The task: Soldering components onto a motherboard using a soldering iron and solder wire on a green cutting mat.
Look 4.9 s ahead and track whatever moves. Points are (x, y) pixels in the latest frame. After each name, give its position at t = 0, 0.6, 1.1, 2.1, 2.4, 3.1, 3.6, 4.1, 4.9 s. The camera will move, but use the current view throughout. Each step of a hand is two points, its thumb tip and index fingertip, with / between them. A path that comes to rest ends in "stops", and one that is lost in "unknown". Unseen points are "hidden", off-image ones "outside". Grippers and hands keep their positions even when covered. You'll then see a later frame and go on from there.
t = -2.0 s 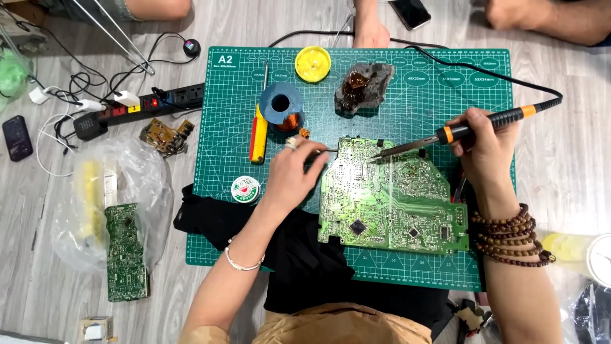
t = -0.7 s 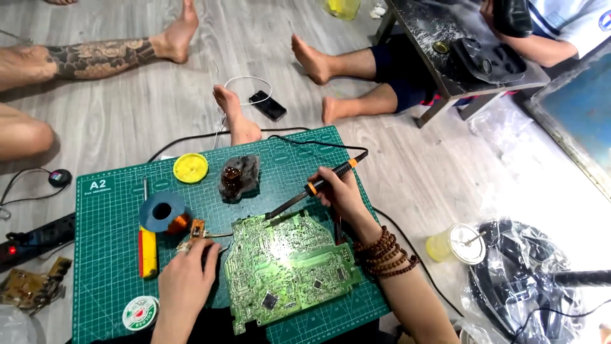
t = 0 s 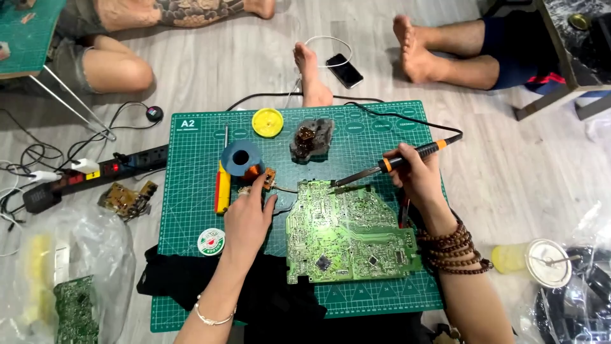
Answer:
black and orange soldering iron: (393, 162) (394, 163) (394, 164) (394, 163) (397, 153) (378, 138) (377, 142) stops
left hand: (273, 196)/(264, 176) (274, 194)/(273, 190) (277, 195)/(280, 192) (273, 193)/(279, 192) (270, 194)/(278, 193) stops
right hand: (403, 143)/(389, 152) (405, 145)/(390, 153) (406, 146)/(390, 154) (409, 143)/(391, 151) (420, 137)/(395, 143) (405, 135)/(395, 142) (406, 143)/(390, 150) (402, 163)/(394, 162) (409, 168)/(415, 159)

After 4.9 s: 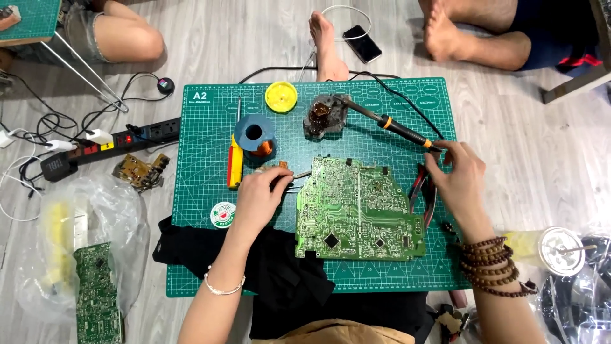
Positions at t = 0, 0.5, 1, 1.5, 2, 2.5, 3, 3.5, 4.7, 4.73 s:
left hand: (290, 176)/(293, 178) (291, 178)/(292, 177) (290, 176)/(290, 176) (289, 183)/(287, 178) (286, 178)/(277, 170) (282, 174)/(277, 172) (277, 174)/(282, 171) (277, 173)/(283, 172) (280, 172)/(275, 178) (280, 172)/(275, 178)
right hand: (427, 154)/(434, 145) (421, 135)/(424, 124) (397, 138)/(399, 120) (357, 171)/(354, 154) (361, 177)/(357, 166) (359, 168)/(354, 161) stops

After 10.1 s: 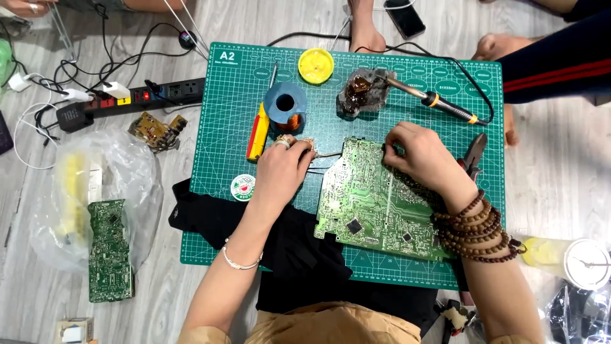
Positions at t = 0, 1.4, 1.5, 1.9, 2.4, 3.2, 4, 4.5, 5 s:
small brown circuit board with cable: (308, 147) (309, 142) (309, 142) (309, 142) (309, 142) (347, 125) (315, 125) stops
left hand: (312, 153)/(310, 150) (337, 171)/(330, 164) (337, 171)/(331, 164) (335, 171)/(329, 166) (337, 169)/(332, 166) (343, 169)/(340, 168) (334, 171)/(323, 170) stops
right hand: (386, 146)/(391, 151) (386, 145)/(391, 143) (388, 144)/(393, 141) (393, 138)/(396, 138) (391, 143)/(389, 145) (395, 156)/(389, 165) (495, 101)/(489, 96) (481, 103)/(478, 91) (425, 127)/(427, 117)

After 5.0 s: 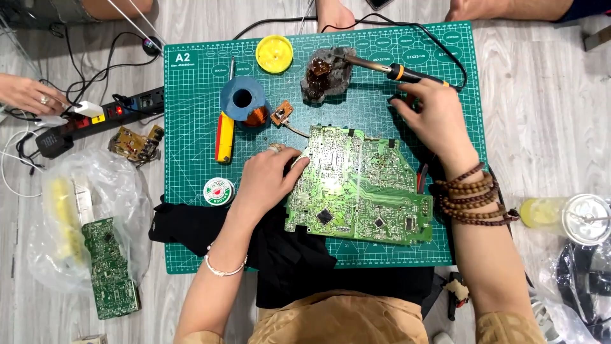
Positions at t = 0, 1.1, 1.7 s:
right hand: (398, 100)/(399, 88) (406, 92)/(401, 96) (433, 61)/(421, 72)

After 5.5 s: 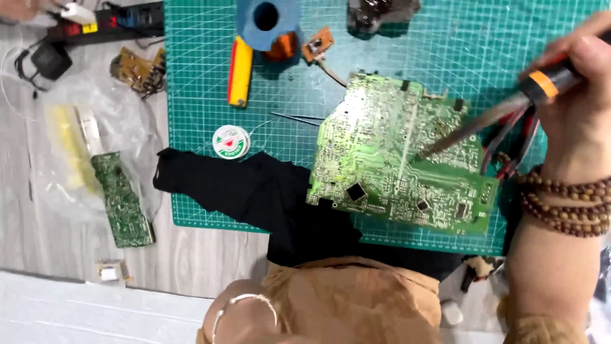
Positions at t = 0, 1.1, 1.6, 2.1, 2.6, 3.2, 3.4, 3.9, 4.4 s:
black and orange soldering iron: (546, 84) hidden (532, 57) (537, 49) (535, 54) (537, 51) (539, 54) (538, 57) (540, 53)

